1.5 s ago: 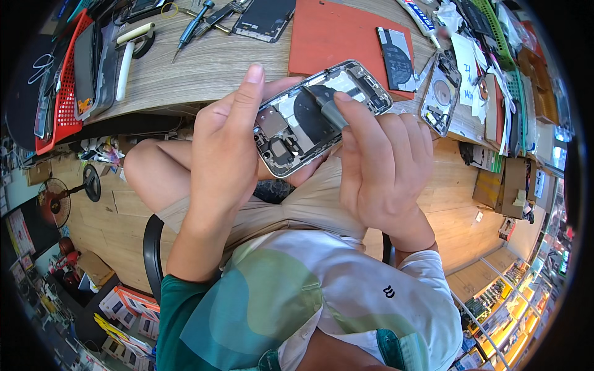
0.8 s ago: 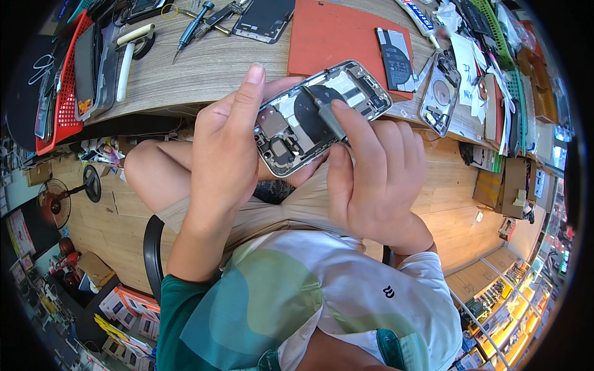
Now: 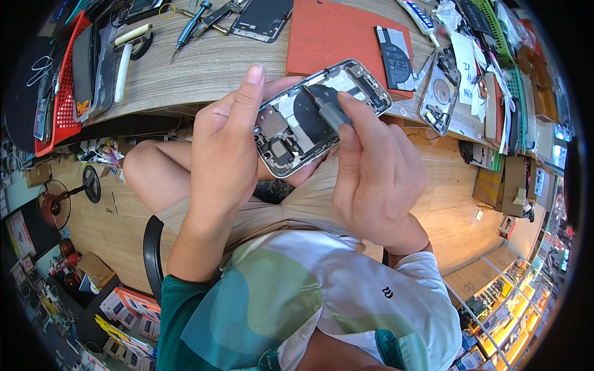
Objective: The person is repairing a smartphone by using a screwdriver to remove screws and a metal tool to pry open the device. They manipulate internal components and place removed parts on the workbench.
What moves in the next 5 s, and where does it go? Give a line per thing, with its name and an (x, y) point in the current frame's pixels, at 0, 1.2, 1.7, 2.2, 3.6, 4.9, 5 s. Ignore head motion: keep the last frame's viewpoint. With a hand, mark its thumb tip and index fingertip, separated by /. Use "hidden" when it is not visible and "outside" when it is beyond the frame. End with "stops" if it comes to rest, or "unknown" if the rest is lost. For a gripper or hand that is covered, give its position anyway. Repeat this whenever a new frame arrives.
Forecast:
opened smartphone chassis: (320, 117) (317, 115) (317, 115) (317, 114) (288, 202) (287, 171) (286, 172)
gray precision screwdriver: (334, 117) (332, 115) (337, 115) (334, 114) (323, 141) (329, 131) (328, 132)
left hand: (253, 64)/(303, 81) (250, 65)/(299, 82) (253, 65)/(298, 81) (249, 65)/(295, 81) (250, 145)/(283, 164) (282, 159)/(271, 148) (282, 161)/(271, 149)
right hand: (337, 141)/(345, 97) (339, 138)/(344, 95) (340, 129)/(348, 89) (345, 125)/(345, 94) (304, 194)/(309, 180) (303, 169)/(314, 169) (302, 169)/(312, 169)

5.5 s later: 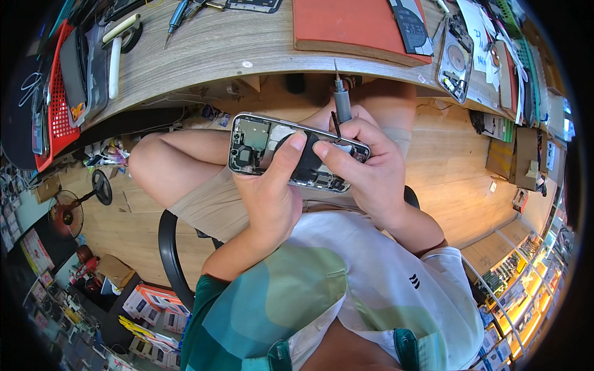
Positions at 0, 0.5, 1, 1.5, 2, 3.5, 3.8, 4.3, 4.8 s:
opened smartphone chassis: (299, 152) (289, 145) (288, 147) (291, 147) (293, 152) (291, 150) (290, 151) (290, 152) (293, 156)
gray precision screwdriver: (343, 105) (435, 123) (359, 115) (365, 110) (358, 109) (356, 120) (349, 121) (357, 119) (351, 97)
left hand: (297, 138)/(284, 132) (285, 132)/(292, 119) (286, 148)/(291, 120) (292, 147)/(323, 108) (283, 155)/(289, 128) (299, 146)/(316, 111) (297, 146)/(314, 109) (290, 147)/(312, 117) (287, 150)/(278, 129)
right hand: (316, 152)/(330, 147) (359, 155)/(373, 135) (314, 145)/(322, 126) (313, 145)/(326, 130) (316, 144)/(326, 129) (317, 146)/(328, 130) (319, 146)/(329, 133) (316, 146)/(329, 131) (318, 149)/(335, 130)

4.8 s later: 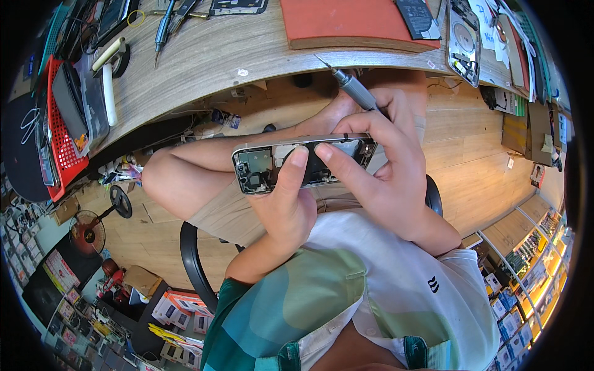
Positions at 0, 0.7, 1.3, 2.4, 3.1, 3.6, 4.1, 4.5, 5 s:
gray precision screwdriver: (358, 94) (353, 96) (351, 97) (385, 81) (378, 79) (379, 79) (387, 73) (411, 88) (377, 112)
left hand: (297, 158)/(286, 136) (298, 159)/(284, 142) (304, 153)/(291, 136) (297, 149)/(281, 135) (297, 153)/(281, 134) (296, 150)/(282, 134) (313, 164)/(295, 138) (314, 162)/(293, 132) (312, 172)/(300, 139)
right hand: (329, 153)/(345, 130) (331, 159)/(343, 142) (335, 157)/(343, 142) (342, 150)/(353, 99) (333, 151)/(348, 96) (332, 148)/(347, 94) (333, 148)/(354, 89) (369, 133)/(374, 104) (385, 144)/(358, 138)

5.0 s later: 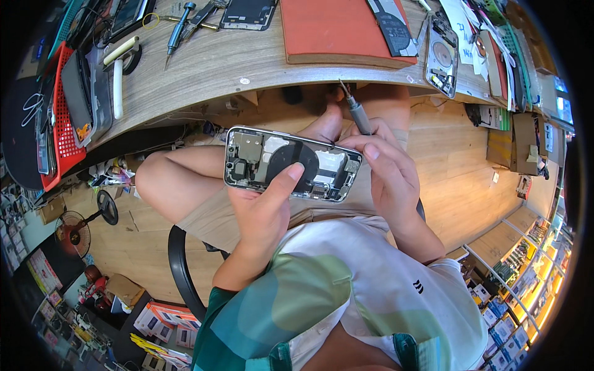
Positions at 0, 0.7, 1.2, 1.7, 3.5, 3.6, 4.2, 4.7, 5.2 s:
opened smartphone chassis: (292, 164) (295, 164) (295, 163) (284, 167) (266, 144) (267, 143) (267, 140) stops
gray precision screwdriver: (360, 120) (362, 134) (385, 108) (366, 111) (380, 156) (378, 157) (359, 161) (356, 162) (366, 160)
left hand: (301, 169)/(291, 140) (305, 168)/(291, 123) (304, 167)/(289, 117) (300, 171)/(296, 135) (303, 164)/(264, 125) (303, 164)/(265, 125) (305, 160)/(266, 121) stops
right hand: (368, 147)/(343, 143) (350, 169)/(336, 148) (372, 148)/(361, 130) (352, 172)/(347, 132) (424, 180)/(393, 134) (422, 178)/(391, 136) (396, 184)/(369, 145) (392, 189)/(366, 147) (405, 189)/(376, 146)

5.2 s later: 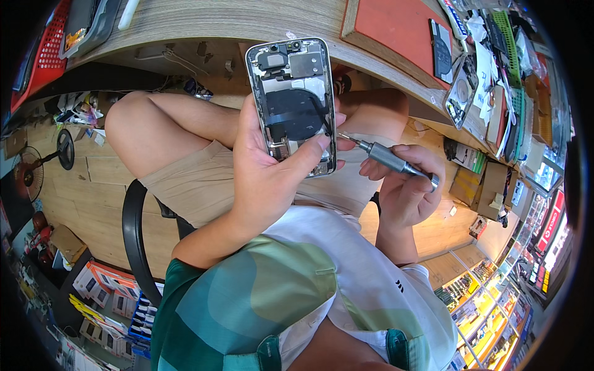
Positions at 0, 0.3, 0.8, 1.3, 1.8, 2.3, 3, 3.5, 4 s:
opened smartphone chassis: (293, 109) (295, 110) (294, 110) (296, 110) (298, 110) (297, 111) (301, 114) (325, 132) (325, 141)
gray precision screwdriver: (387, 159) (386, 155) (379, 160) (376, 162) (375, 163) (384, 166) (413, 173) (379, 149) (349, 161)
left hand: (323, 138)/(298, 89) (324, 139)/(299, 90) (322, 140)/(296, 89) (324, 140)/(298, 91) (325, 139)/(299, 89) (323, 139)/(301, 91) (325, 143)/(305, 94) (340, 161)/(327, 114) (339, 173)/(332, 125)
right hand: (421, 194)/(397, 148) (424, 185)/(398, 142) (411, 191)/(388, 148) (407, 201)/(386, 150) (409, 205)/(386, 150) (413, 207)/(396, 156) (451, 209)/(428, 147) (386, 146)/(364, 135) (384, 149)/(370, 144)

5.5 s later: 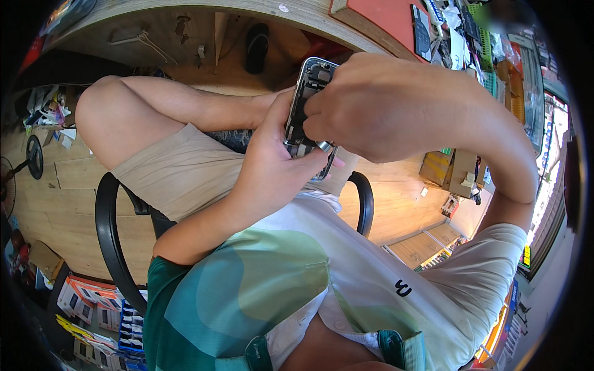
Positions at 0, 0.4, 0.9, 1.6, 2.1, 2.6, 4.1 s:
opened smartphone chassis: (308, 113) (312, 114) (318, 114) (316, 113) (316, 112) (318, 113) (321, 118)
gray precision screwdriver: (326, 144) (337, 141) (369, 111) (366, 101) (359, 105) (351, 107) (363, 139)
left hand: (323, 153)/(318, 98) (324, 144)/(318, 101) (327, 143)/(322, 102) (328, 141)/(320, 101) (328, 137)/(323, 103) (330, 135)/(323, 106) (334, 140)/(326, 103)
right hand: (357, 134)/(353, 126) (361, 138)/(351, 129) (352, 135)/(345, 123) (346, 123)/(344, 113) (346, 118)/(338, 104) (351, 119)/(341, 102) (372, 131)/(349, 126)

